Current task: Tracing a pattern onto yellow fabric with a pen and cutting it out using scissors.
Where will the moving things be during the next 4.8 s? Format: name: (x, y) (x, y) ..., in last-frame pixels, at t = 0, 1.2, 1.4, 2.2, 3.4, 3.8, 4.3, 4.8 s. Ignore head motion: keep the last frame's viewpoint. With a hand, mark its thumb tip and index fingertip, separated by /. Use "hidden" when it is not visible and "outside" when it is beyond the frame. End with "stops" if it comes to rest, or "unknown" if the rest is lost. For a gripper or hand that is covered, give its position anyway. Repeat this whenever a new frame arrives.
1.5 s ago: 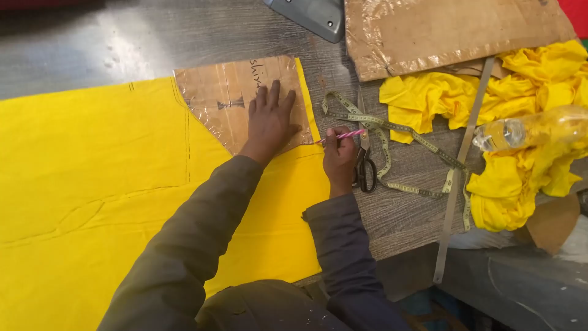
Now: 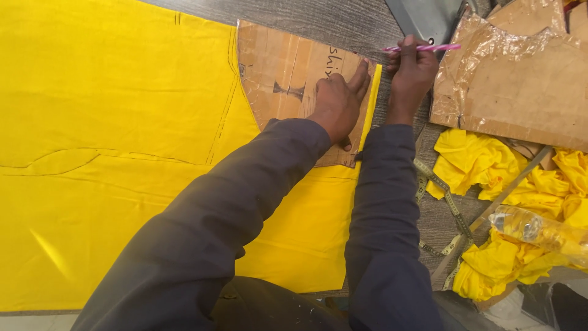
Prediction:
small cardboard sleeve pattern: (301, 90) (329, 118) (307, 181) (486, 132) stops
pink pen: (423, 48) (345, 291) (348, 290) (426, 284) hidden hidden hidden hidden
black-handled scissors: (402, 196) (402, 196) (402, 196) (402, 196) (402, 196) (402, 196) (400, 199) (285, 219)
left hand: (349, 152)/(368, 75) (328, 243)/(354, 232) (315, 312)/(335, 293) (242, 292)/(245, 282) outside (147, 321)/(155, 315) (147, 285)/(147, 269) (60, 307)/(59, 307)
right hand: (410, 38)/(398, 45) (340, 295)/(344, 257) (338, 284)/(335, 262) (414, 262)/(408, 259) (379, 247)/(375, 239) (387, 246)/(392, 237) (385, 210)/(395, 217) unknown

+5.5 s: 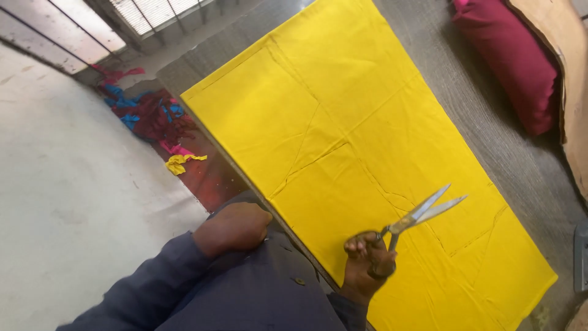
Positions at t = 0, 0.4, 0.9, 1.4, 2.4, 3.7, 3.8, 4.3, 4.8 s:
black-handled scissors: (401, 225) (378, 192) (277, 163) (294, 177) (316, 199) (237, 195) (238, 198) (252, 221) (259, 229)
large yellow fabric sheet: (377, 156) (377, 156) (377, 156) (377, 156) (377, 156) (377, 156) (359, 153) (355, 153) (352, 154)
left hand: (259, 228)/(258, 230) (257, 170)/(257, 172) (219, 145)/(222, 144) (241, 160)/(246, 160) (264, 179)/(274, 176) (260, 161)/(269, 161) (261, 160)/(269, 159) (254, 160)/(270, 156) (254, 171)/(260, 171)
right hand: (397, 253)/(369, 238) (356, 220)/(342, 205) (255, 193)/(250, 175) (279, 212)/(263, 185) (302, 232)/(279, 218) (221, 226)/(213, 230) (222, 229)/(214, 231) (238, 260)/(231, 251) (247, 258)/(235, 254)

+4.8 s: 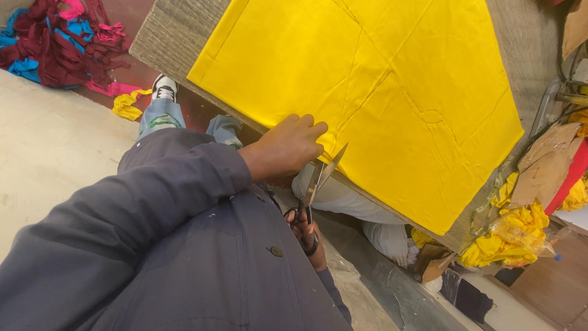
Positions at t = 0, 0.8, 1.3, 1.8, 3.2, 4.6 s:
black-handled scissors: (311, 193) (309, 196) (311, 194) (306, 193) (319, 180) (341, 155)
left hand: (310, 154)/(317, 152) (318, 160)/(320, 156) (304, 163)/(313, 160) (302, 164)/(306, 161) (308, 166)/(306, 160) (310, 161)/(307, 157)
right hand: (311, 221)/(289, 215) (314, 224)/(290, 216) (314, 222)/(291, 217) (304, 219)/(287, 218) (306, 202)/(297, 210) (329, 180)/(325, 191)

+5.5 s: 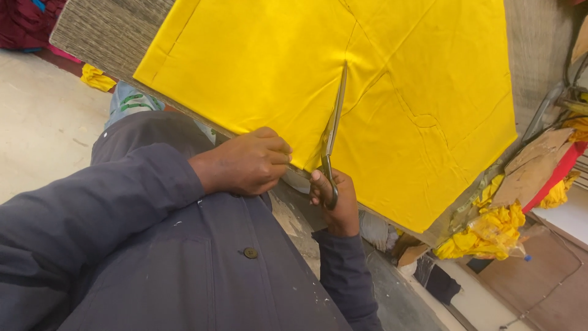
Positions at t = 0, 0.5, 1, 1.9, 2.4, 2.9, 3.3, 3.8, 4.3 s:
black-handled scissors: (329, 147) (334, 126) (335, 119) (333, 121) (332, 133) (297, 176) (204, 200) (156, 194) (138, 181)
large yellow fabric sheet: (358, 74) (356, 73) (355, 71) (352, 70) (366, 79) (387, 105) (347, 50) (347, 17) (370, 52)
left hand: (283, 176)/(278, 173) (283, 176)/(279, 173) (283, 178)/(276, 174) (282, 176)/(277, 173) (284, 178)/(281, 173) (188, 90)/(190, 82) (113, 66)/(119, 62) (130, 38)/(125, 40) (101, 22)/(115, 32)
right hand: (315, 172)/(311, 184) (318, 151)/(317, 167) (316, 141)/(316, 158) (314, 144)/(313, 160) (321, 152)/(307, 164) (279, 214)/(275, 210) (191, 243)/(208, 249) (128, 249)/(150, 256) (114, 238)/(131, 232)

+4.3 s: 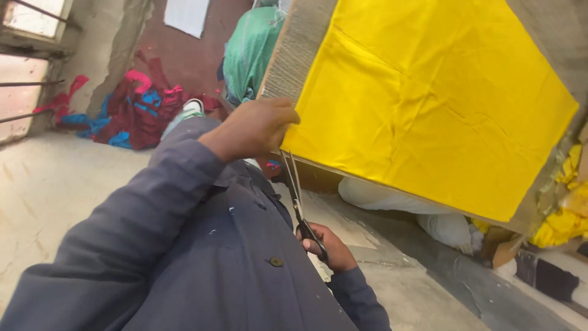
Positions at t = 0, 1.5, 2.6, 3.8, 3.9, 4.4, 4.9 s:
black-handled scissors: (299, 210) (261, 204) (256, 180) (291, 134) (293, 130) (300, 126) (302, 114)
large yellow fabric sheet: (427, 101) (386, 81) (396, 79) (418, 58) (421, 53) (433, 52) (436, 49)
left hand: (286, 130)/(289, 132) (265, 150)/(268, 151) (270, 150)/(277, 145) (278, 130)/(269, 138) (279, 130)/(270, 137) (282, 132)/(273, 138) (278, 134)/(272, 140)
right hand: (302, 243)/(298, 243) (255, 230)/(245, 237) (236, 202)/(243, 225) (274, 154)/(266, 166) (274, 149)/(269, 165) (285, 148)/(276, 157) (282, 126)/(281, 143)

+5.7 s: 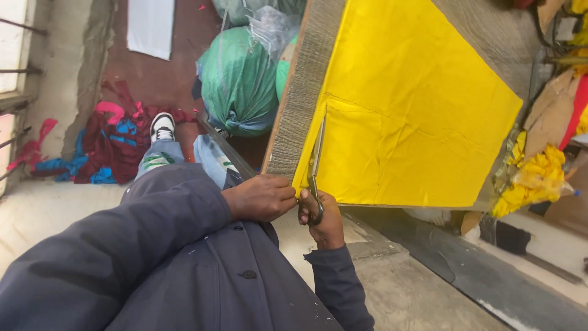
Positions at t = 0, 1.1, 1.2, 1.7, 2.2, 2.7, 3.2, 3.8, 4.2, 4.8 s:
black-handled scissors: (312, 173) (357, 200) (358, 199) (349, 172) (303, 145) (323, 160) (314, 166) (302, 98) (317, 87) (313, 83)
large yellow fabric sheet: (409, 115) (457, 138) (453, 138) (427, 115) (430, 103) (420, 113) (400, 103) (390, 82) (396, 76) (400, 71)
left hand: (294, 202)/(287, 203) (317, 130)/(323, 121) (318, 126)/(328, 109) (309, 104)/(315, 98) (300, 102)/(315, 90) (314, 99)/(319, 90) (327, 95)/(325, 87) (329, 85)/(324, 78) (340, 81)/(333, 74) (343, 74)/(332, 68)
right hand: (302, 187)/(299, 200) (358, 225)/(333, 227) (360, 223)/(335, 225) (340, 189)/(322, 191) (283, 157)/(268, 166) (306, 176)/(297, 188) (291, 171)/(280, 175) (292, 68)/(258, 74) (307, 55)/(280, 56) (296, 46)/(277, 43)

